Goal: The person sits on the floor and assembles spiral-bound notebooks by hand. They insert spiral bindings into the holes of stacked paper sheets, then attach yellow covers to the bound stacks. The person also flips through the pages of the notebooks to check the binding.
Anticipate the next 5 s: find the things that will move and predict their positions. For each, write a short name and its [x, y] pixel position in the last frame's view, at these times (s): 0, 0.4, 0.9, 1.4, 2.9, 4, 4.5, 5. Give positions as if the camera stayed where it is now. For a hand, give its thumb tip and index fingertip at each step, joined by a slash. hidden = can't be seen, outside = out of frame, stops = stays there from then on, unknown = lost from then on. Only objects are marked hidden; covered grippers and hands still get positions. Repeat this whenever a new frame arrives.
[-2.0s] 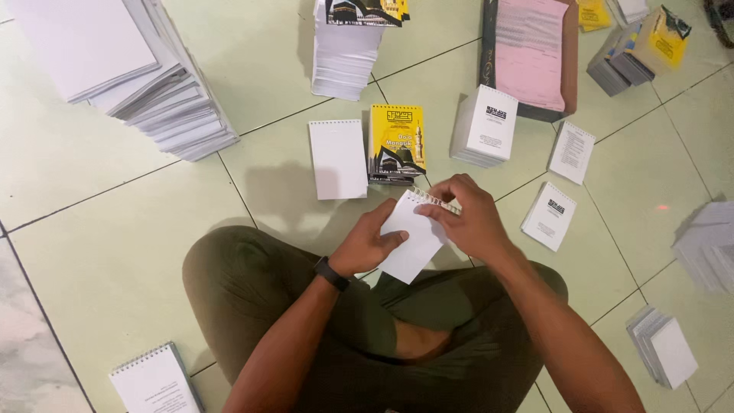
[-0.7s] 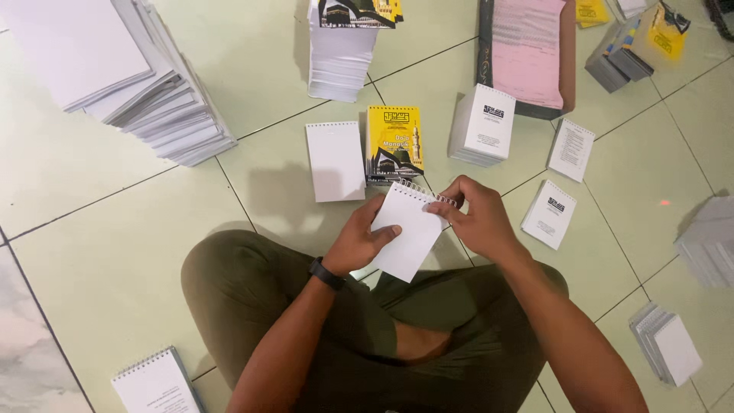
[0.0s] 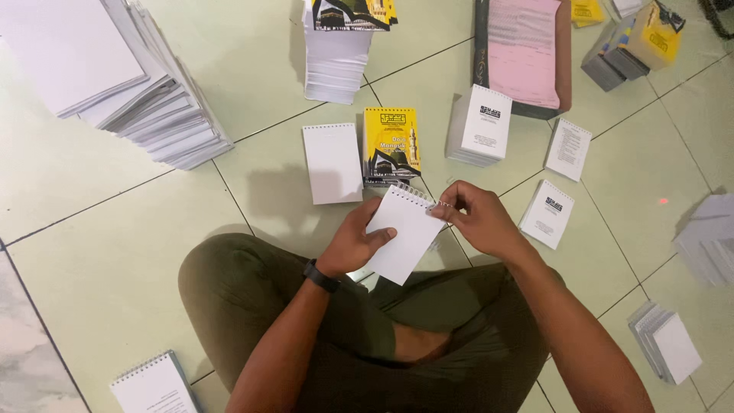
white wire binding: [421, 197] [420, 198] [417, 200] [421, 205] [413, 227] [418, 229] [427, 216] [412, 201]
left hand: [397, 226]/[397, 211] [396, 228]/[396, 216] [394, 228]/[395, 214] [393, 236]/[398, 222] [383, 222]/[398, 212] [383, 227]/[397, 219] stops
right hand: [432, 210]/[443, 209] [437, 209]/[445, 210] [431, 216]/[442, 214] [421, 218]/[433, 212] [402, 236]/[402, 217] [417, 232]/[417, 217] [423, 231]/[427, 221] [419, 222]/[426, 199]

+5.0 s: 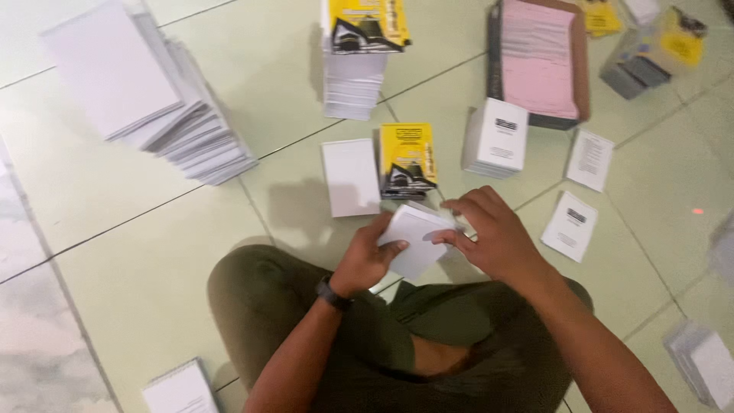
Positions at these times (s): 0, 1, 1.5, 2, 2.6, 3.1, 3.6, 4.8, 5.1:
white spiral notebook: [415, 239] [369, 197] [96, 51] [109, 72] stops
block of white pages with printed title: [570, 226] [570, 226] [570, 226] [570, 226] [570, 226] [570, 223] [572, 207] [461, 206] [460, 211]
white wire binding: [429, 209] [362, 156] outside hidden hidden hidden hidden hidden hidden
left hand: [401, 239]/[406, 225] [376, 193]/[336, 178] outside/[56, 86] [60, 66]/[2, 49] [333, 221]/[332, 213] [322, 220]/[321, 215] [324, 221]/[325, 214] [436, 211]/[433, 190] [440, 214]/[441, 198]
right hand: [436, 230]/[443, 207] [396, 212]/[400, 191] [138, 60]/[139, 16] [274, 129]/[272, 114] [508, 178]/[517, 155] [571, 220]/[600, 232] [563, 210]/[596, 208] [461, 213]/[470, 200] [462, 216]/[468, 203]

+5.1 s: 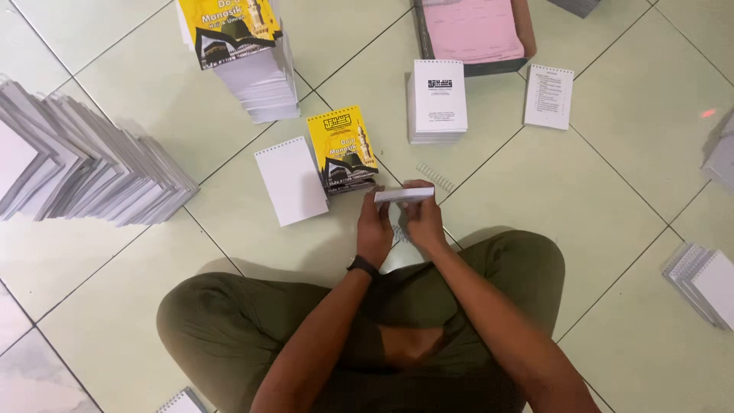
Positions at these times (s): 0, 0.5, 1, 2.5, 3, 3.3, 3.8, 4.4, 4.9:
block of white pages with printed title: [404, 196] [377, 171] [222, 159] [192, 178] [168, 178] [246, 192] [351, 196] [363, 206] [367, 204]
yellow front cover: [342, 147] [342, 147] [339, 150] [231, 163] [206, 162] [260, 185] hidden hidden hidden
back cover with white inner side: [291, 180] [291, 180] [291, 180] [294, 190] [302, 203] [280, 178] [363, 197] [366, 209] [371, 206]
left hand: [384, 204]/[381, 188] [361, 182]/[354, 172] [231, 161]/[218, 157] [200, 165]/[194, 165] [178, 165]/[168, 166] [209, 149]/[242, 163] [343, 201]/[323, 175] [348, 217]/[344, 199] [354, 212]/[342, 185]
right hand: [407, 201]/[410, 186] [385, 189]/[390, 167] [353, 177]/[341, 169] [304, 221]/[292, 210] [331, 209]/[325, 208] [298, 212]/[272, 207] [381, 202]/[377, 188] [380, 215]/[380, 197] [380, 215]/[381, 214]

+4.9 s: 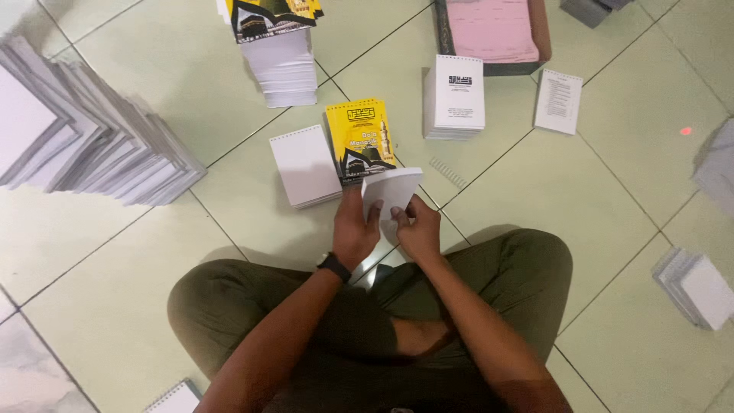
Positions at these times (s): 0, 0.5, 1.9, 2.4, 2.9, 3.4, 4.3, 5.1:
block of white pages with printed title: [390, 195] [367, 184] [385, 200] [386, 207] [386, 212] [387, 211] [384, 216] [378, 210]
back cover with white inner side: [390, 197] [367, 184] [384, 200] [385, 207] [385, 212] [386, 211] [383, 216] [377, 210]
white wire binding: [447, 173] hidden [404, 162] [409, 168] [407, 166] [401, 166] [411, 169] [407, 168]
left hand: [374, 202]/[364, 174] [360, 178]/[349, 155] [376, 197]/[372, 171] [378, 202]/[380, 181] [382, 207]/[377, 168] [380, 209]/[379, 168] [377, 209]/[379, 174] [366, 204]/[370, 172]
right hand: [398, 207]/[399, 206] [443, 182]/[446, 174] [402, 177]/[402, 158] [399, 196]/[398, 163] [387, 173]/[390, 167] [380, 177]/[384, 170] [380, 179]/[394, 175] [381, 184]/[396, 176]

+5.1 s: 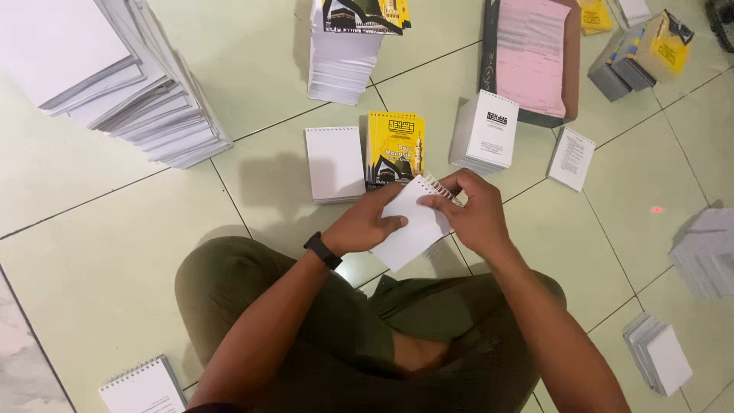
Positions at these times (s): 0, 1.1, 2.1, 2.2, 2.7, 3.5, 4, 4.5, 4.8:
block of white pages with printed title: [414, 224] [408, 217] [411, 220] [412, 221] [415, 224] [418, 219] [402, 213] [401, 213] [399, 192]
back cover with white inner side: [414, 224] [408, 217] [411, 220] [412, 221] [415, 224] [418, 219] [402, 213] [401, 213] [399, 192]
white wire binding: [442, 189] [439, 183] [437, 186] [438, 186] [437, 191] [441, 185] [429, 184] [432, 187] [418, 149]
left hand: [405, 215]/[415, 185] [404, 209]/[409, 185] [406, 213]/[410, 186] [406, 214]/[413, 190] [409, 216]/[415, 186] [412, 220]/[418, 186] [391, 209]/[403, 186] [393, 212]/[403, 186] [391, 189]/[384, 161]
right hand: [423, 200]/[438, 195] [435, 199]/[449, 198] [439, 204]/[455, 200] [439, 204]/[451, 201] [428, 204]/[441, 196] [426, 193]/[431, 184] [421, 203]/[426, 202] [424, 212]/[435, 198] [414, 189]/[425, 174]

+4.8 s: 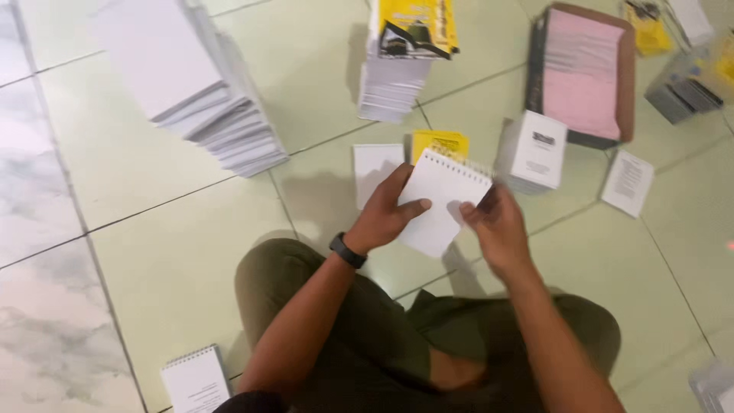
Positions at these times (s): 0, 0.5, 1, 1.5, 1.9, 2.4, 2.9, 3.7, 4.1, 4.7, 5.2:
block of white pages with printed title: [440, 203] [197, 45] [139, 48] [132, 56] [109, 77] hidden hidden hidden hidden hidden hidden
back cover with white inner side: [440, 203] [197, 45] [139, 48] [132, 56] [109, 77] hidden hidden hidden hidden hidden hidden
white wire binding: [461, 163] [316, 93] outside outside [45, 3] hidden hidden hidden hidden hidden hidden
bunch of white spiral notebooks: [175, 75] [175, 75] [168, 69] [159, 73] [141, 89] [294, 181] [306, 186] [303, 189] [304, 191] stops
left hand: [433, 200]/[428, 173] [19, 46]/[38, 105] [123, 30]/[157, 47] [111, 33]/[151, 52] [84, 59]/[117, 54] [298, 219]/[247, 140] [297, 221]/[265, 145] [306, 230]/[270, 151] [294, 234]/[278, 151] [260, 166]/[269, 149] [260, 159]/[272, 151]
right hand: [456, 200]/[467, 187] [228, 12]/[222, 21] [139, 52]/[179, 70] [131, 52]/[194, 61] [130, 78]/[207, 41] [303, 222]/[326, 136] [311, 219]/[320, 172] [294, 228]/[328, 152] [305, 225]/[331, 166] [313, 230]/[330, 185] [314, 234]/[329, 192]

